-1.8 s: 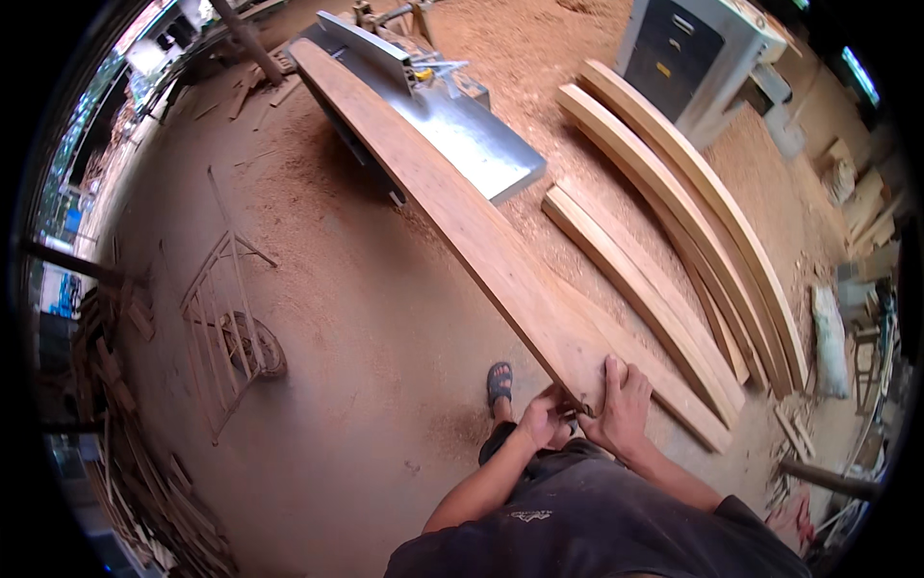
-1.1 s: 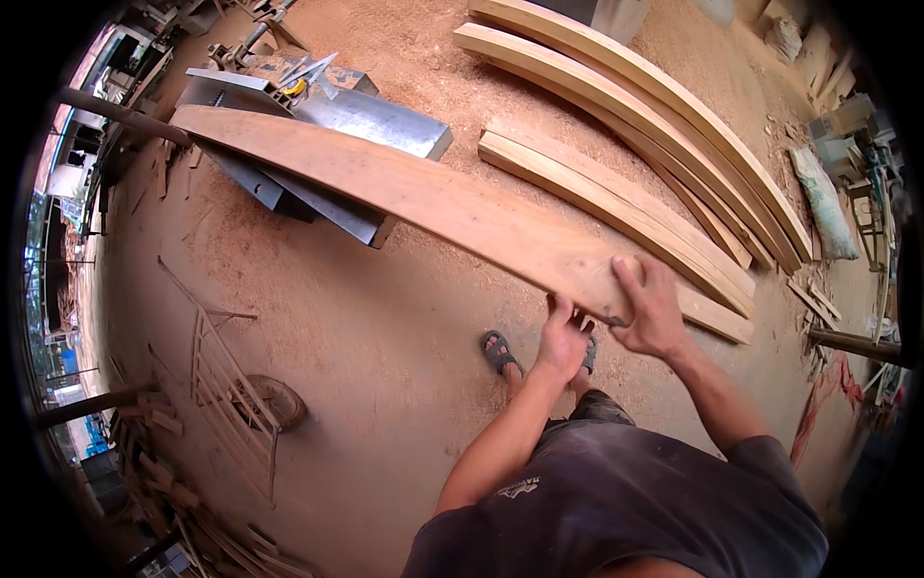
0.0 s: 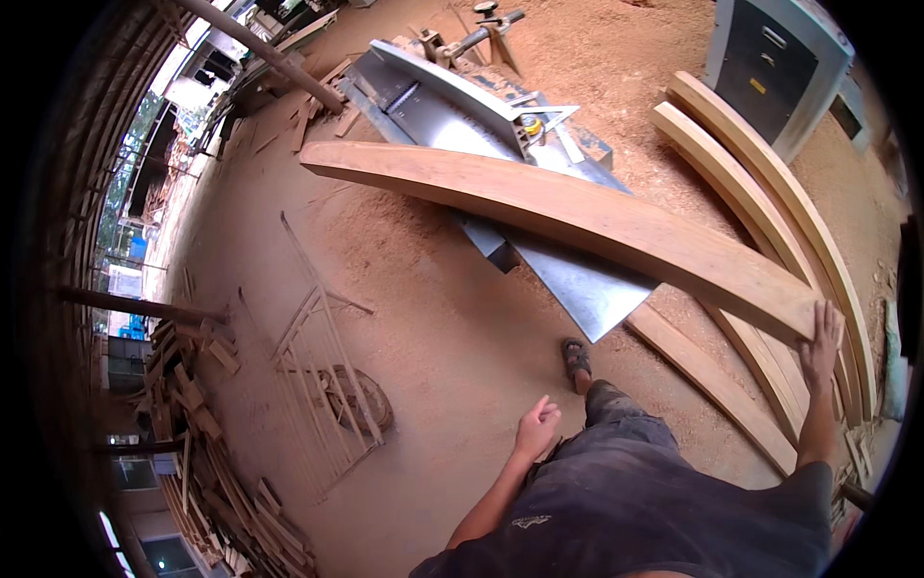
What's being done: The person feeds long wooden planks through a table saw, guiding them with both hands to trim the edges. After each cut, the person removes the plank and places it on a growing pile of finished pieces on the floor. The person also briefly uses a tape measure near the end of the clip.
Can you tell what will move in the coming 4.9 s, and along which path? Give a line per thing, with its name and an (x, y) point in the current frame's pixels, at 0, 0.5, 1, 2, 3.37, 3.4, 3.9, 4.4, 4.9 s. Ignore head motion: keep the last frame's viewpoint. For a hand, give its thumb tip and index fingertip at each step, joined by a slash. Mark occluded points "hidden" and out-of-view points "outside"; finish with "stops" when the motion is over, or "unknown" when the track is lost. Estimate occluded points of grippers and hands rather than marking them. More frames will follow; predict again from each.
long thick wooden plank: (563, 207) (497, 200) (540, 208) (505, 250) (607, 470) (613, 477) (619, 495) (618, 451) (628, 454)
left hand: (557, 412)/(544, 396) (397, 392)/(377, 383) (330, 246)/(325, 204) (369, 431)/(344, 389) (574, 566)/(571, 533) (581, 566)/(577, 532) (595, 550)/(601, 513) (591, 544)/(597, 506) (598, 549)/(601, 514)
right hand: (811, 344)/(823, 304) (624, 305)/(623, 274) (490, 438)/(500, 418) (443, 355)/(431, 357) outside/(614, 574) outside/(614, 574) outside/(619, 563) outside/(616, 554) outside/(615, 570)

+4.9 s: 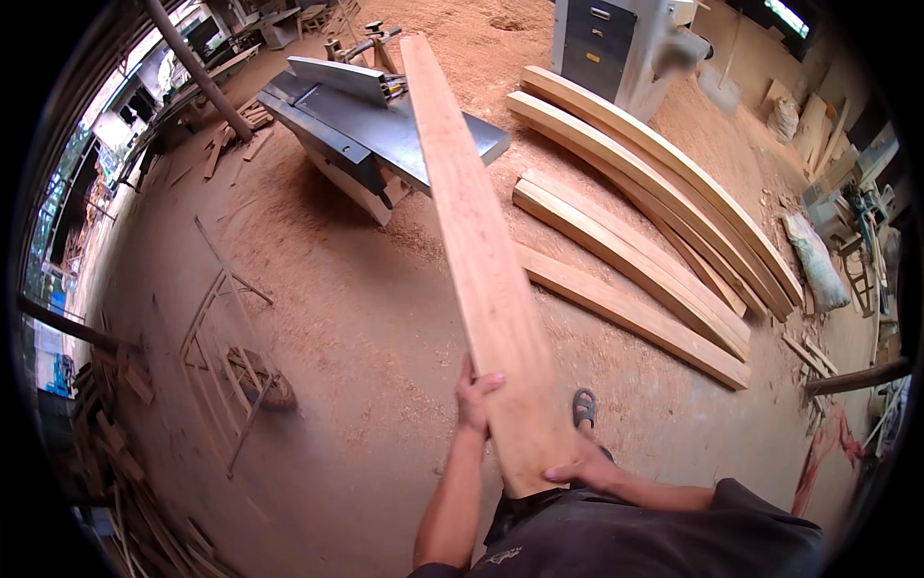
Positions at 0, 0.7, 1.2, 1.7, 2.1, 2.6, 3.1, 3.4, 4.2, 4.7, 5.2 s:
long thick wooden plank: (476, 238) (490, 227) (491, 215) (484, 214) (521, 201) (508, 193) (543, 236) (604, 271) (600, 302) (537, 242) (484, 183)
left hand: (498, 379)/(488, 346) (528, 378)/(514, 350) (569, 371)/(533, 362) (578, 300)/(548, 313) (524, 208)/(490, 215) (475, 185)/(463, 189) (506, 218)/(484, 225) (611, 262)/(557, 288) (591, 259)/(556, 250) (522, 196)/(494, 195) (458, 146)/(429, 151)
right hand: (543, 475)/(543, 432) (563, 454)/(561, 428) (597, 422)/(598, 403) (659, 343)/(657, 326) (709, 293)/(702, 283) (734, 287)/(717, 284) (751, 354)/(737, 346) (785, 389)/(771, 388) (771, 452)/(759, 457) (754, 429)/(737, 433) (742, 378)/(718, 383)

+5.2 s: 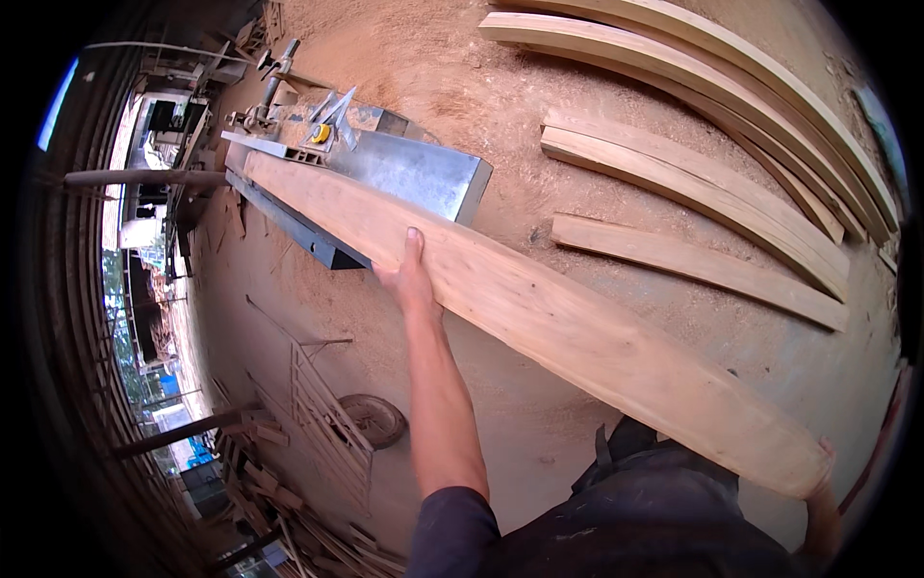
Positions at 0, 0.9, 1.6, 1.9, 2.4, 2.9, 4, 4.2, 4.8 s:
long thick wooden plank: (469, 277) (399, 240) (381, 233) (377, 230) (357, 225) (345, 215) (320, 190) (313, 186) (287, 184)
left hand: (413, 232)/(387, 238) (343, 202)/(335, 209) (331, 200)/(326, 205) (327, 195)/(325, 199) (318, 187)/(310, 193) (305, 178)/(299, 188) (284, 163)/(278, 179) (279, 161)/(275, 177) (265, 159)/(262, 167)
right hand: (820, 434)/(796, 432) (783, 406)/(753, 405) (772, 392)/(739, 392) (764, 388)/(730, 387) (757, 382)/(726, 379) (727, 359)/(695, 358) (697, 308)/(680, 318) (672, 297)/(657, 312) (580, 255)/(573, 276)

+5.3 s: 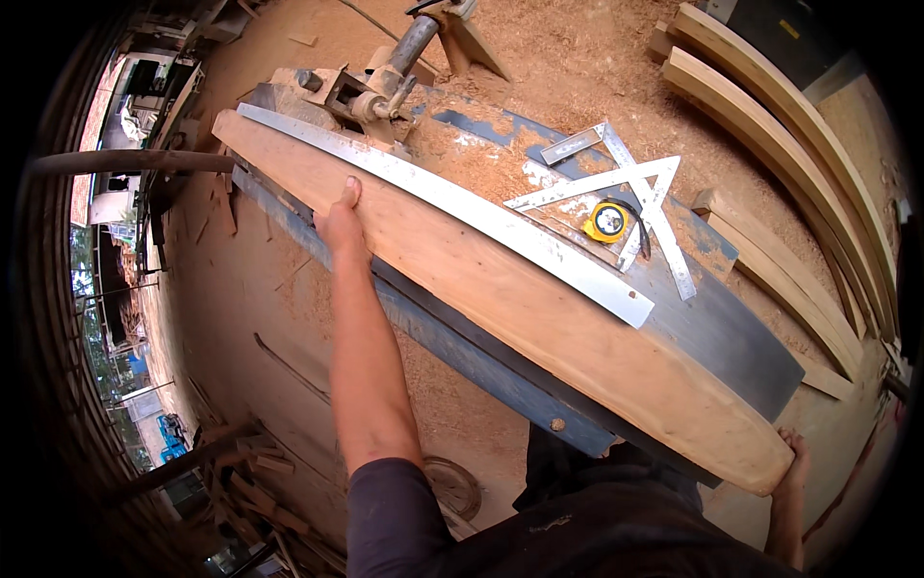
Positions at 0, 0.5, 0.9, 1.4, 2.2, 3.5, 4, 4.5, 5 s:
long thick wooden plank: (455, 267) (394, 224) (379, 208) (438, 251) (419, 247) (329, 183) (290, 158) (267, 153) (268, 147)
left hand: (357, 179)/(338, 182) (314, 155)/(307, 162) (306, 146)/(294, 160) (399, 191)/(342, 214) (341, 171)/(307, 193) (366, 183)/(315, 199) (323, 163)/(289, 176) (311, 155)/(279, 170) (305, 149)/(275, 164)
right hand: (795, 435)/(792, 448) (773, 409)/(771, 426) (763, 391)/(755, 395) (681, 446)/(686, 411) (628, 415)/(624, 374) (417, 282)/(416, 239) (363, 243)/(363, 206) (350, 229)/(342, 191) (339, 227)/(337, 199)

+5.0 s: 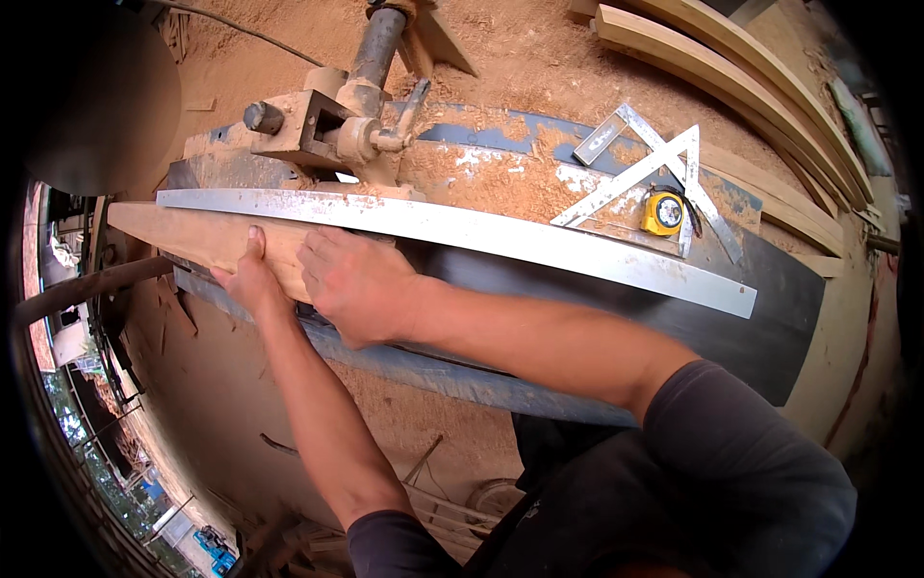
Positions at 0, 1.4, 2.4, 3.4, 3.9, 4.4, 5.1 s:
long thick wooden plank: (209, 238) (144, 249) (181, 305) (591, 439) (759, 427) (818, 388) (793, 379)
left hand: (255, 225)/(222, 254) (216, 206)/(194, 236) (388, 242)/(312, 272) (622, 519)/(601, 526) (699, 497)/(685, 503) (771, 412)/(747, 407) (769, 394)/(764, 367)
right hand: (346, 315)/(329, 278) (249, 280)/(215, 227) (463, 352)/(410, 295) (761, 389)/(771, 361) (811, 394)/(823, 369) (845, 396)/(857, 376) (864, 380)/(853, 374)

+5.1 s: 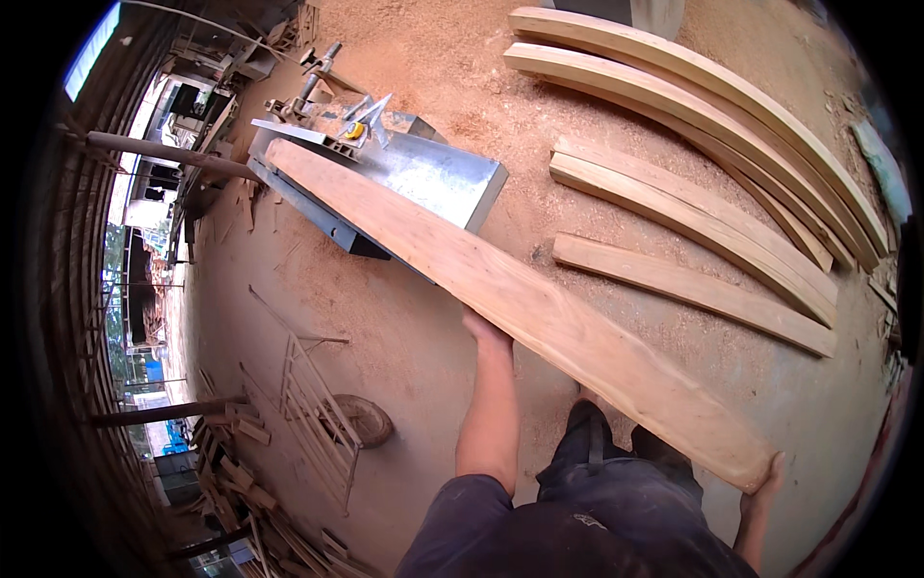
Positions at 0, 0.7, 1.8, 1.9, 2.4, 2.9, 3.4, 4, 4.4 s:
long thick wooden plank: (484, 282) (519, 315) (465, 262) (463, 257) (435, 233) (419, 223) (407, 214) (398, 205) (391, 199)
left hand: (462, 296)/(481, 278) (526, 353)/(542, 336) (399, 206)/(377, 228) (397, 204)/(376, 226) (375, 188)/(357, 214) (361, 180)/(346, 206) (352, 174)/(339, 200) (343, 168)/(330, 195) (337, 166)/(324, 192)
right hand: (781, 451)/(764, 439) (805, 475)/(784, 458) (813, 438)/(791, 432) (813, 436)/(790, 430) (807, 416)/(782, 412) (799, 405)/(773, 402) (794, 392)/(767, 390) unknown

